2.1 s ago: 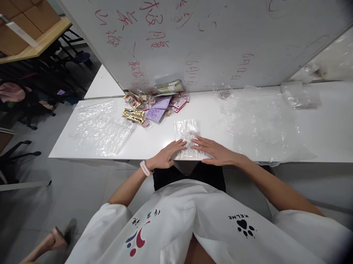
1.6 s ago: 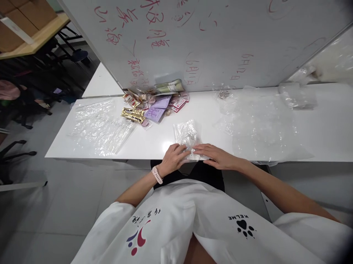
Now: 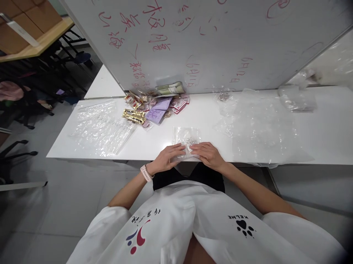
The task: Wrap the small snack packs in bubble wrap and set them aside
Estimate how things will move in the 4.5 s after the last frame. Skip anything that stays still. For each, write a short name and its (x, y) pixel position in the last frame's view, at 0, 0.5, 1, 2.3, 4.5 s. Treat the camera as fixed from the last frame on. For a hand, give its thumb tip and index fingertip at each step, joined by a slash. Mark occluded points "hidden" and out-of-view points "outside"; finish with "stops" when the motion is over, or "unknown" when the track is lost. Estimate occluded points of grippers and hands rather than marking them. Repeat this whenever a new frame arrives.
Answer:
small bubble-wrapped snack bundle: (186, 143) (187, 142) (186, 143) (190, 139) (305, 88)
left hand: (181, 161)/(187, 154) (183, 142)/(182, 141) (184, 150)/(184, 149) (184, 129)/(185, 131) (194, 146)/(195, 134)
right hand: (195, 154)/(190, 154) (193, 145)/(198, 148) (194, 148)/(188, 146) (187, 133)/(188, 130) (309, 80)/(309, 85)

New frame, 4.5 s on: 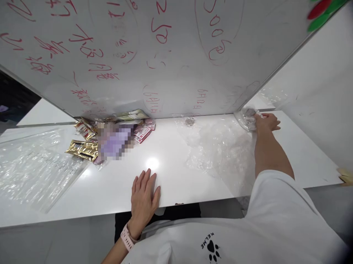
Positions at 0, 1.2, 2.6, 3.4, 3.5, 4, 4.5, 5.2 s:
clear bubble wrap sheet: (225, 150) (185, 158) (165, 174) stops
flat purple packet: (112, 147) (112, 147) (112, 147) (92, 161) (90, 160) (81, 169) (76, 180) (76, 180)
flat purple packet: (121, 135) (121, 135) (121, 135) (114, 130) (113, 129) (114, 129) (111, 134) (110, 140)
left hand: (158, 187)/(157, 173) (115, 185)/(121, 172) (134, 155)/(142, 150) (125, 141)/(127, 135) (123, 140)/(124, 134) (116, 142)/(122, 133) (111, 148)/(121, 136) (155, 201)/(174, 195)
right hand: (256, 110)/(258, 114) (160, 192)/(159, 180) (169, 195)/(165, 189) (169, 195)/(164, 190) (169, 195)/(164, 190) (168, 195)/(165, 189) (168, 195)/(164, 189) (174, 189)/(167, 178)

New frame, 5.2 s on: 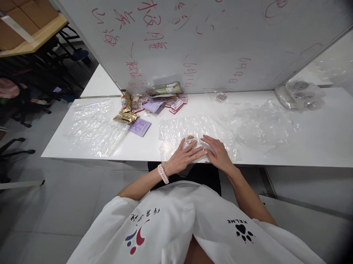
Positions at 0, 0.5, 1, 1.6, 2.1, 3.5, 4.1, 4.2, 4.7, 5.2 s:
clear bubble wrap sheet: (196, 139) (195, 138) (191, 135) (188, 132) (188, 131) (191, 128) (189, 129) (189, 129) (192, 129) (192, 130)
small pink snack pack: hidden (179, 144) (179, 144) (177, 139) (176, 137) hidden hidden (173, 132) hidden hidden
left hand: (189, 156)/(206, 152) (177, 165)/(181, 153) (166, 145)/(165, 149) (169, 142)/(177, 139) (173, 138)/(172, 138) (190, 142)/(188, 127) (184, 140)/(185, 131) (168, 139)/(166, 131) (170, 132)/(165, 126) (184, 140)/(182, 128)
right hand: (206, 148)/(200, 139) (199, 162)/(196, 151) (202, 143)/(203, 147) (194, 141)/(185, 137) (193, 136)/(190, 135) (218, 120)/(220, 122) (181, 136)/(175, 128) (180, 138)/(175, 129) (180, 140)/(175, 132) (187, 138)/(181, 134)

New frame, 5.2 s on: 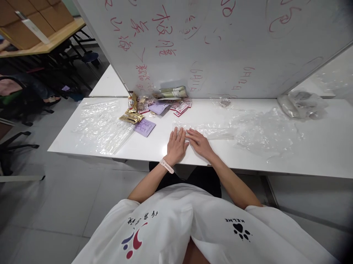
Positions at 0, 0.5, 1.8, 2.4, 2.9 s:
clear bubble wrap sheet: (196, 133) (194, 128) (186, 130) (187, 131) (189, 128)
left hand: (188, 142)/(186, 131) (190, 144)/(190, 133) (182, 134)/(187, 129) (181, 140)/(186, 133) (185, 126)/(182, 130)
right hand: (191, 140)/(185, 137) (200, 136)/(199, 130) (188, 140)/(182, 137) (194, 138)/(185, 135) (194, 122)/(192, 124)

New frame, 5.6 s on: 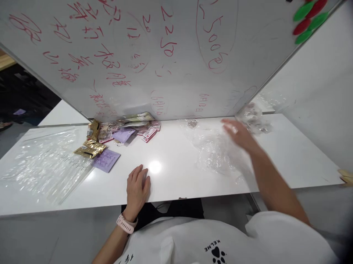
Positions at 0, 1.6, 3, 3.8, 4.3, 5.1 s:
clear bubble wrap sheet: (220, 150) (140, 180) (171, 174) (171, 174) (171, 174) (178, 176)
red and white snack pack: (149, 133) (149, 133) (149, 133) (149, 136) (144, 140) (179, 180)
left hand: (148, 177)/(148, 170) (95, 174)/(94, 174) (134, 139)/(137, 133) (149, 141)/(147, 136) (143, 150)/(143, 139) (151, 209)/(163, 196)

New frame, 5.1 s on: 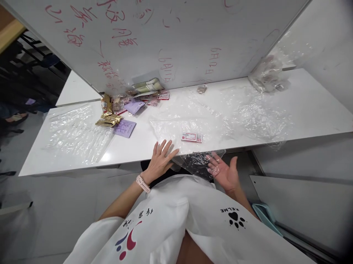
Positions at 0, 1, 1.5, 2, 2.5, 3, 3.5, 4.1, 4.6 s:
clear bubble wrap sheet: (190, 136) (188, 123) (189, 123) (188, 121) (188, 121) (189, 121) (189, 121) (200, 122) (204, 125)
red and white snack pack: (192, 137) (191, 137) (192, 139) (193, 131) (194, 131) (195, 128) (189, 128) (193, 130) hidden
left hand: (169, 162)/(179, 150) (186, 141)/(188, 131) (191, 142)/(193, 134) (189, 127)/(183, 128) (191, 132)/(192, 129) (194, 136)/(196, 125) (173, 135)/(169, 123) (188, 126)/(188, 119) (195, 136)/(202, 130)
right hand: (225, 155)/(210, 155) (197, 145)/(194, 132) (199, 143)/(192, 136) (201, 127)/(201, 130) (198, 134)/(194, 129) (197, 123)/(196, 123) (193, 132)/(190, 123) (194, 133)/(191, 126) (219, 136)/(221, 137)

